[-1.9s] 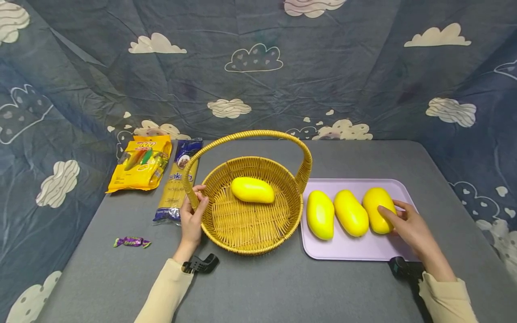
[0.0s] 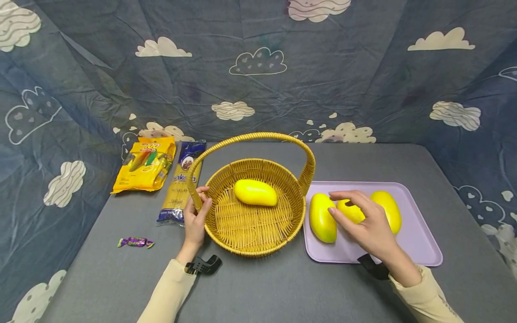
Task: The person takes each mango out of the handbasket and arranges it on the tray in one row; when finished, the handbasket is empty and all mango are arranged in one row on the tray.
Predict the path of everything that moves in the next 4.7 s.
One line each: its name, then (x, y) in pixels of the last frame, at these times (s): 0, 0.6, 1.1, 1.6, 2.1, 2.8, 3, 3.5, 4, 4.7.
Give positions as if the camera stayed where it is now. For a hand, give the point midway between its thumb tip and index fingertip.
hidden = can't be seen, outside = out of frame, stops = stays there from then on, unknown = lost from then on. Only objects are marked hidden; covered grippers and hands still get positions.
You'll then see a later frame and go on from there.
yellow mango: (256, 193) (256, 193) (256, 193) (256, 193) (255, 192) (254, 195) (255, 196) (254, 198) (256, 206) (259, 211)
right hand: (337, 205) (288, 199) (265, 194) (255, 189) (256, 187) (254, 190) (254, 190) (253, 193) (254, 200) (255, 205)

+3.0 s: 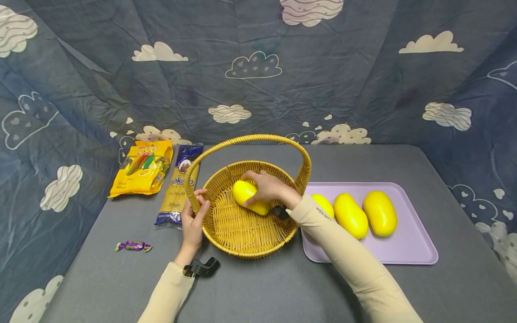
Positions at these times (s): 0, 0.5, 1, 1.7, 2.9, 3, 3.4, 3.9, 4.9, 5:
yellow mango: (252, 197) (252, 200) (253, 207) (256, 212) (254, 210) (256, 209) (271, 203) (316, 197) (399, 187) (404, 188)
right hand: (251, 192) (250, 194) (251, 202) (253, 207) (255, 204) (257, 203) (277, 200) (326, 194) (410, 185) (414, 186)

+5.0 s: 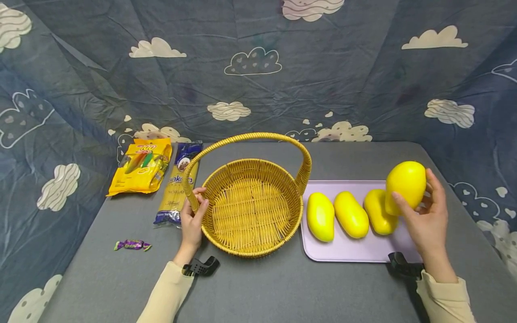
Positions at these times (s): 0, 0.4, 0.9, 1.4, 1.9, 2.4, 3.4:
yellow mango: (406, 187) (417, 192) (419, 200) (415, 206) (411, 209) stops
right hand: (416, 185) (427, 187) (429, 193) (425, 198) (419, 199) (418, 200) (431, 197)

